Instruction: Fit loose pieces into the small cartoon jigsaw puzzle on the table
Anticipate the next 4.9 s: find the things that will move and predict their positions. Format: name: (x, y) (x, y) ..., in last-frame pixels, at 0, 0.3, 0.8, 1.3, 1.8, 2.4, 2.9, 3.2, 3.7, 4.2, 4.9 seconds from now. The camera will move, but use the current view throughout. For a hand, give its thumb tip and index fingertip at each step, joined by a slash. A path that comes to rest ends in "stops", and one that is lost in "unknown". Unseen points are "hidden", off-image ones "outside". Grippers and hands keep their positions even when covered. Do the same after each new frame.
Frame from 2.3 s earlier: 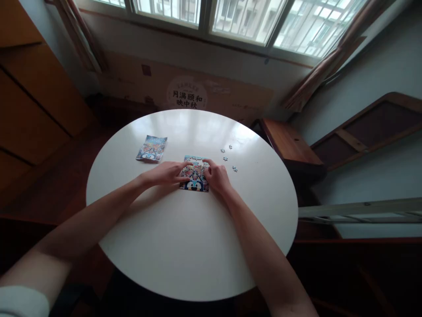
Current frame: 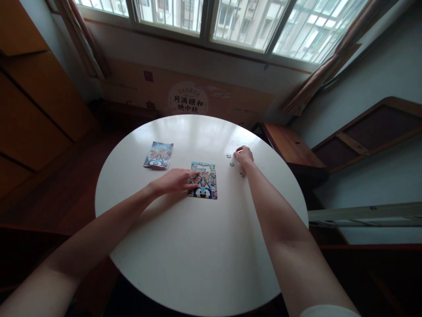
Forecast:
small jigsaw piece: (236, 152) (221, 155) (210, 168) (208, 169) (209, 169) (209, 170) (207, 171) (206, 171) hidden hidden hidden
small jigsaw piece: (229, 156) (229, 156) (229, 156) (229, 156) (229, 156) (229, 156) (229, 156) (229, 156) (229, 156) (222, 163) (222, 165)
right hand: (235, 154)/(235, 151) (219, 155)/(220, 154) (211, 168)/(208, 167) (208, 169)/(206, 169) (209, 169)/(206, 170) (209, 168)/(209, 174) (206, 170)/(210, 180) (206, 171)/(211, 179) (223, 163)/(222, 159) (222, 164)/(220, 159) (222, 164)/(222, 164)

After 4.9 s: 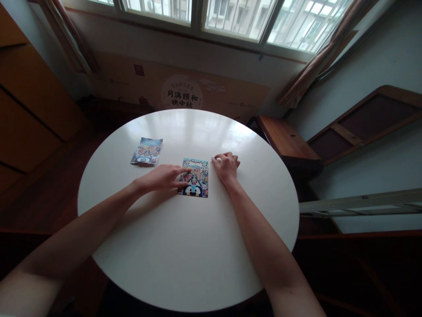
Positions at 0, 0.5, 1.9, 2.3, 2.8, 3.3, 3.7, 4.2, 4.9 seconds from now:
small jigsaw piece: (214, 159) (214, 159) (199, 163) (197, 164) (198, 164) (202, 159) (197, 164) stops
right hand: (214, 159)/(215, 158) (214, 158)/(214, 159) (199, 163)/(194, 160) (200, 162)/(196, 159) (200, 163)/(198, 161) (203, 159)/(202, 155) (199, 163)/(198, 163) stops

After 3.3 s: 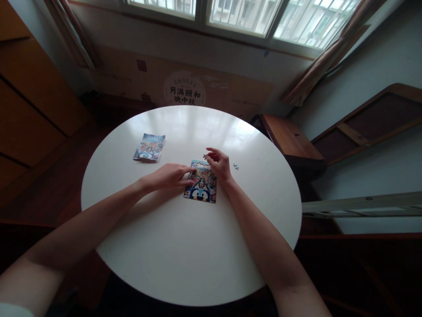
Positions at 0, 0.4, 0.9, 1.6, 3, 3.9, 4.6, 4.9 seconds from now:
small jigsaw piece: (205, 157) (200, 161) stops
right hand: (205, 156)/(204, 152) (201, 160)/(200, 161) (200, 163)/(198, 163) stops

